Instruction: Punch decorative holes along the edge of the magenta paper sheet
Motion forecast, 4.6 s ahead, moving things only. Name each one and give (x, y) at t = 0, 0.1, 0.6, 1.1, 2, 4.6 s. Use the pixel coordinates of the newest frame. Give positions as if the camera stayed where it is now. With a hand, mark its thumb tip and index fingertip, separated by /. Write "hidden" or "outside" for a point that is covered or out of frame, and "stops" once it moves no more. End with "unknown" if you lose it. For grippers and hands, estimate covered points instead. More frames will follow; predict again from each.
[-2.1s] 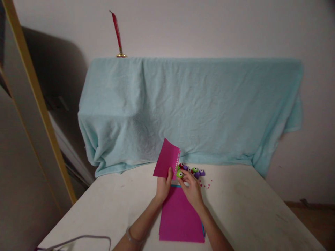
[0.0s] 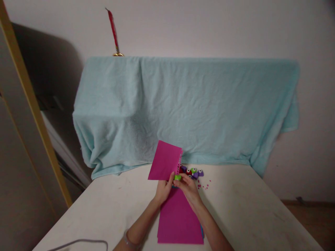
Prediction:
lime green one-eyed craft punch: (178, 178) (177, 179) (178, 179) (179, 179) (180, 180) (185, 175)
left hand: (173, 175)/(176, 180) (174, 175)/(176, 179) (174, 175)/(176, 173) (175, 175)/(177, 177) (176, 176)/(178, 180) (176, 176)/(178, 181)
right hand: (176, 182)/(176, 176) (176, 182)/(176, 177) (176, 182)/(175, 178) (177, 181)/(176, 179) (176, 182)/(177, 179) (187, 173)/(184, 174)

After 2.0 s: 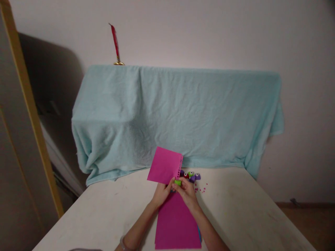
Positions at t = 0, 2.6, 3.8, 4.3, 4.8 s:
right hand: (174, 185)/(174, 182) (184, 176)/(182, 177) (181, 178)/(178, 181) (175, 183)/(177, 182) (175, 183)/(176, 183)

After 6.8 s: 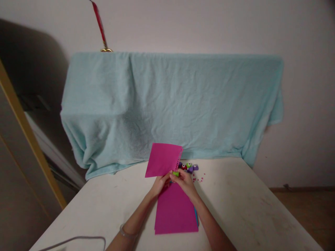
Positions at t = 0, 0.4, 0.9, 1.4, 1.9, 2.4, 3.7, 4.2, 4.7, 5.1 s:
lime green one-eyed craft punch: (176, 174) (177, 173) (177, 174) (176, 172) (180, 170) (182, 169) (184, 171) (186, 171) (187, 170) (186, 175)
right hand: (172, 176)/(172, 175) (173, 176)/(173, 175) (173, 176)/(173, 175) (173, 174)/(173, 172) (182, 166)/(179, 169) (186, 164)/(179, 170) (187, 164)/(182, 173) unknown

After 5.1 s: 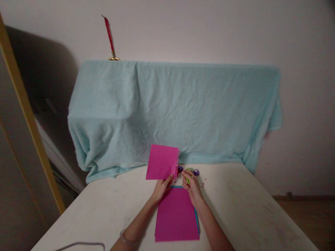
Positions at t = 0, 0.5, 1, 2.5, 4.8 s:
magenta paper sheet with punched edge: (163, 162) (168, 162) (175, 161) (177, 174) (176, 168)
lime green one-eyed craft punch: (187, 180) (189, 179) (198, 174) (202, 175) (192, 170)
left hand: (173, 175)/(171, 185) (173, 175)/(172, 185) (169, 171)/(170, 174) (180, 186)/(176, 194) (171, 174)/(171, 185)
right hand: (185, 172)/(183, 174) (182, 174)/(180, 174) (191, 168)/(190, 169) (195, 168)/(194, 169) (196, 167)/(191, 166)

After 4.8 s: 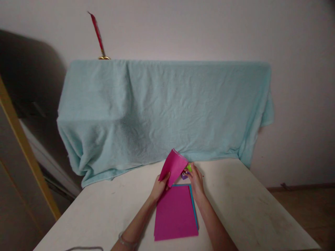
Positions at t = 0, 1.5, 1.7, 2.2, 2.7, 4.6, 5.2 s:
left hand: (169, 173)/(169, 183) (170, 173)/(172, 176) (170, 173)/(172, 177) (170, 173)/(171, 173) (169, 172)/(168, 167) (170, 174)/(170, 171) (173, 176)/(174, 180)
right hand: (193, 165)/(188, 164) (194, 165)/(191, 164) (194, 165)/(190, 164) (187, 166)/(187, 164) (183, 170)/(184, 165) (187, 167)/(187, 163) (187, 167)/(188, 163)

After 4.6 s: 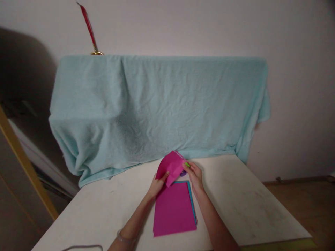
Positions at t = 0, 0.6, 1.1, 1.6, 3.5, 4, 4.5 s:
magenta paper sheet with punched edge: (171, 167) (171, 166) (169, 163) (165, 162) hidden (156, 160) (157, 161)
lime green one-eyed craft punch: (187, 165) (188, 164) (183, 166) (183, 168) (178, 173) (178, 175) (176, 175)
left hand: (168, 171)/(168, 168) (171, 173)/(172, 177) (167, 170)/(166, 167) (165, 168)/(164, 166) unknown
right hand: (185, 164)/(185, 160) (185, 164)/(186, 160) (181, 166)/(181, 164) (186, 162)/(180, 167) (176, 171)/(176, 174) (177, 177)/(175, 172) (178, 174)/(177, 169)

